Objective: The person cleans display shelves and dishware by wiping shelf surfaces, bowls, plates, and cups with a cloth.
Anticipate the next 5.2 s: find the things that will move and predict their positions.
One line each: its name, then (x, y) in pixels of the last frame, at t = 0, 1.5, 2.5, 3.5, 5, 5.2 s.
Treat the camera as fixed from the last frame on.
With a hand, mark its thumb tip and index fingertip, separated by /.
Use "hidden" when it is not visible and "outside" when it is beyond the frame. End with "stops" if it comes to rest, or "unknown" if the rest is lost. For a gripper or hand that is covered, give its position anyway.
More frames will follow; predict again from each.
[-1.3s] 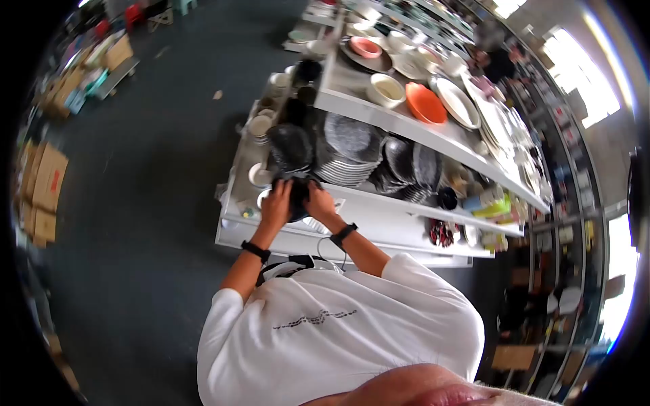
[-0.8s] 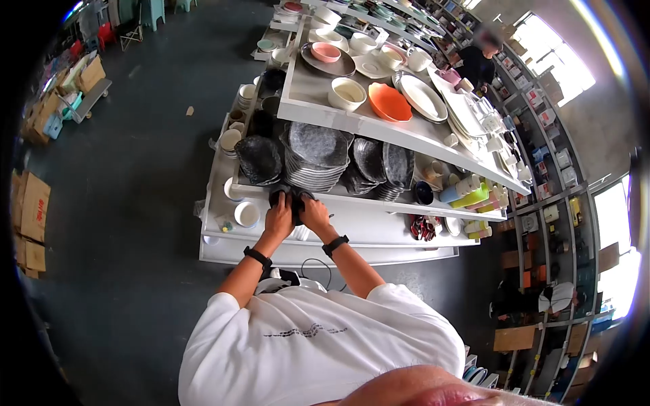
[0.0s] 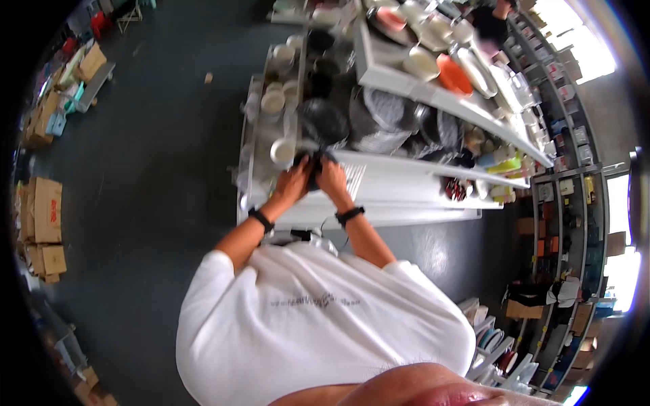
grey and blue cleaning cloth: (314, 166) (312, 162) (306, 141) (298, 96) (293, 101) (298, 112)
left hand: (306, 169)/(312, 149) (309, 154)/(309, 133) (299, 132)/(305, 122) (308, 80)/(308, 73) (303, 100)/(308, 90) (299, 117)/(303, 109)
right hand: (320, 159)/(322, 148) (313, 189)/(322, 170) (331, 143)/(337, 124) (325, 137)/(332, 121) stops

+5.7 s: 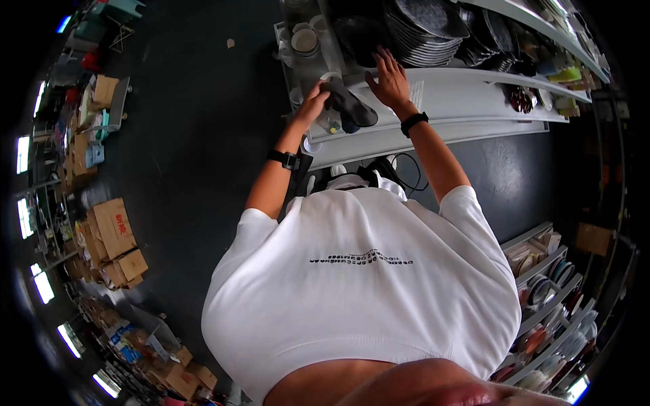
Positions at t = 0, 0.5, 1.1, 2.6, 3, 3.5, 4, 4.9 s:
grey and blue cleaning cloth: (349, 106) (350, 111) (400, 103) (451, 75) (396, 77) (431, 70) (435, 72) (502, 78)
left hand: (325, 94)/(330, 85) (330, 80)/(353, 77) (386, 88)/(388, 76) (428, 104)/(440, 90) (351, 110)/(356, 99) (351, 74)/(341, 76) (349, 76)/(348, 81) (346, 74)/(330, 87)
right hand: (368, 74)/(374, 54) (369, 132)/(378, 94) (421, 134)/(411, 124) (438, 96)/(443, 73) (389, 97)/(387, 82) (421, 81)/(426, 68) (436, 84)/(437, 69) (500, 88)/(501, 78)

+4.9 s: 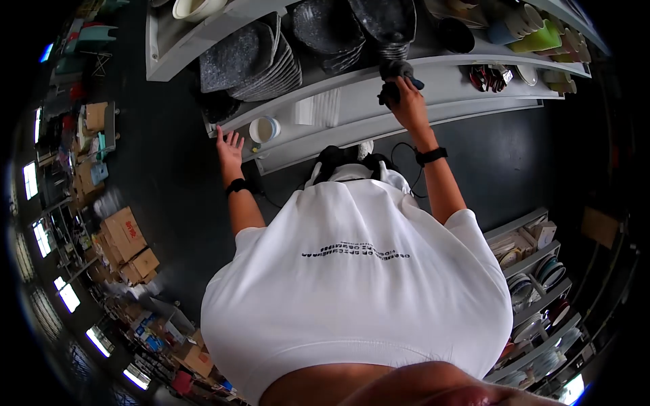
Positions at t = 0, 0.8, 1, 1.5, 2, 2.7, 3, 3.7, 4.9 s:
grey and blue cleaning cloth: (396, 80) (313, 108) (327, 104) (441, 83) (414, 82) (411, 81) (426, 74) (437, 74) (324, 98)
left hand: (216, 125)/(220, 129) (300, 130)/(283, 115) (314, 119)/(308, 104) (444, 97)/(439, 69) (418, 102)/(403, 72) (414, 102)/(401, 73) (427, 100)/(418, 72) (430, 110)/(425, 85) (299, 98)/(318, 85)
right hand: (394, 94)/(394, 80) (319, 122)/(306, 108) (334, 120)/(320, 109) (444, 94)/(433, 76) (418, 93)/(408, 62) (412, 92)/(406, 60) (428, 84)/(419, 60) (443, 82)/(432, 57) (352, 108)/(333, 87)

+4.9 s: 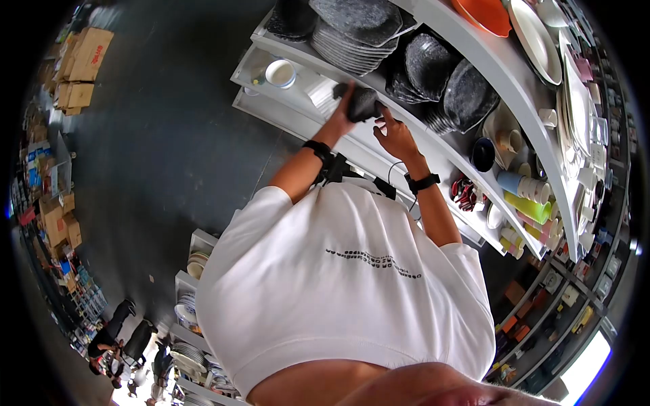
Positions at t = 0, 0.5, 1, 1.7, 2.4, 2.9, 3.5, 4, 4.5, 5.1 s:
grey and blue cleaning cloth: (361, 103) (348, 96) (404, 132) (444, 174) (383, 323) (360, 356) (356, 377) (356, 390) (347, 392) (336, 388)
left hand: (346, 84)/(366, 89) (355, 106)/(346, 85) (412, 127)/(409, 125) (452, 174)/(446, 167) (387, 336)/(377, 328) (371, 355)/(368, 352) (357, 373)/(347, 375) (365, 393)/(361, 394) outside outside
right hand: (375, 129)/(378, 103) (365, 111)/(370, 114) (417, 147)/(417, 149) (451, 198)/(456, 180) (387, 312)/(371, 317) (359, 357)/(354, 357) (364, 380)/(356, 379) (345, 391)/(346, 383) (352, 389)/(347, 393) (341, 386)/(336, 393)

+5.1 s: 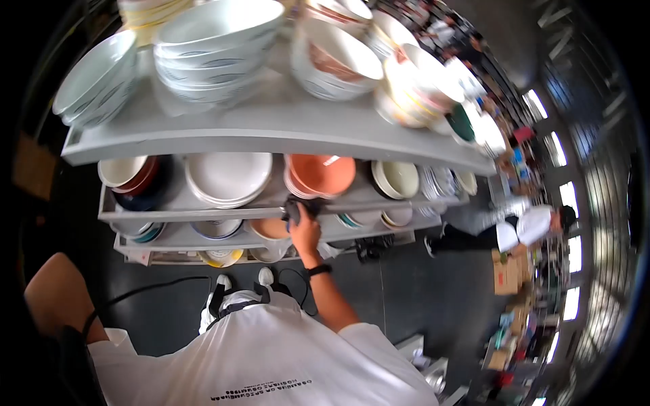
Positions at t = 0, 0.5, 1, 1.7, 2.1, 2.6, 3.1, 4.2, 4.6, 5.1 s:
grey and blue cleaning cloth: (302, 209) (316, 201) (317, 203) (291, 211) (286, 210) (267, 215) (266, 223) (285, 220) (255, 216) (260, 212)
left hand: (127, 369)/(141, 347) (154, 343)/(181, 322) (154, 318)/(181, 303) (138, 362)/(155, 358) (130, 368)/(144, 366) (115, 369)/(126, 371) (93, 314)/(98, 309) (281, 232)/(283, 203) (242, 237)/(240, 206) (268, 230)/(265, 199)
right hand: (285, 208)/(291, 190) (295, 217)/(300, 196) (299, 214)/(305, 197) (293, 215)/(293, 199) (274, 221)/(277, 204) (263, 227)/(265, 207) (274, 229)/(270, 207) (290, 208)/(295, 215) (250, 229)/(258, 228) (271, 227)/(279, 223)

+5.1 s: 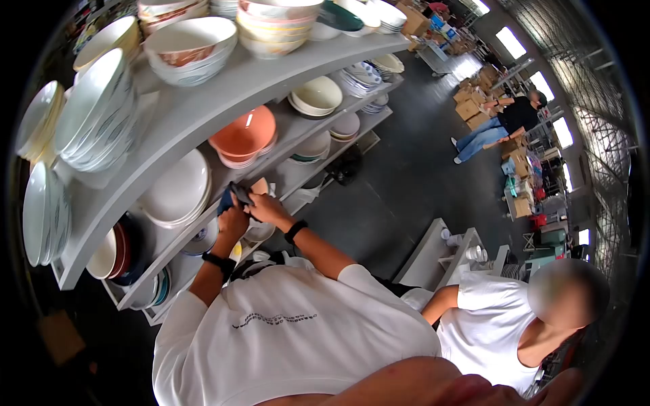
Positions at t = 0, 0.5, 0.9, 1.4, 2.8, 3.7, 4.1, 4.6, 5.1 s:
grey and blue cleaning cloth: (235, 198) (193, 248) (165, 298) (137, 325) (69, 237) (75, 251) (66, 230) (64, 241) (59, 231)
left hand: (250, 209)/(233, 185) (199, 265)/(180, 238) (169, 298)/(161, 285) (129, 315)/(125, 306) (62, 236)/(61, 217) (72, 252)/(66, 231) (48, 210)/(42, 191) (61, 230)/(51, 201) (53, 208)/(45, 182)
right hand: (250, 205)/(255, 198) (203, 254)/(200, 242) (158, 308)/(152, 295) (147, 336)/(139, 324) (126, 331)/(125, 320) (124, 306)/(120, 290) (118, 298)/(120, 287) (115, 288)/(118, 285) (117, 288)/(118, 286)

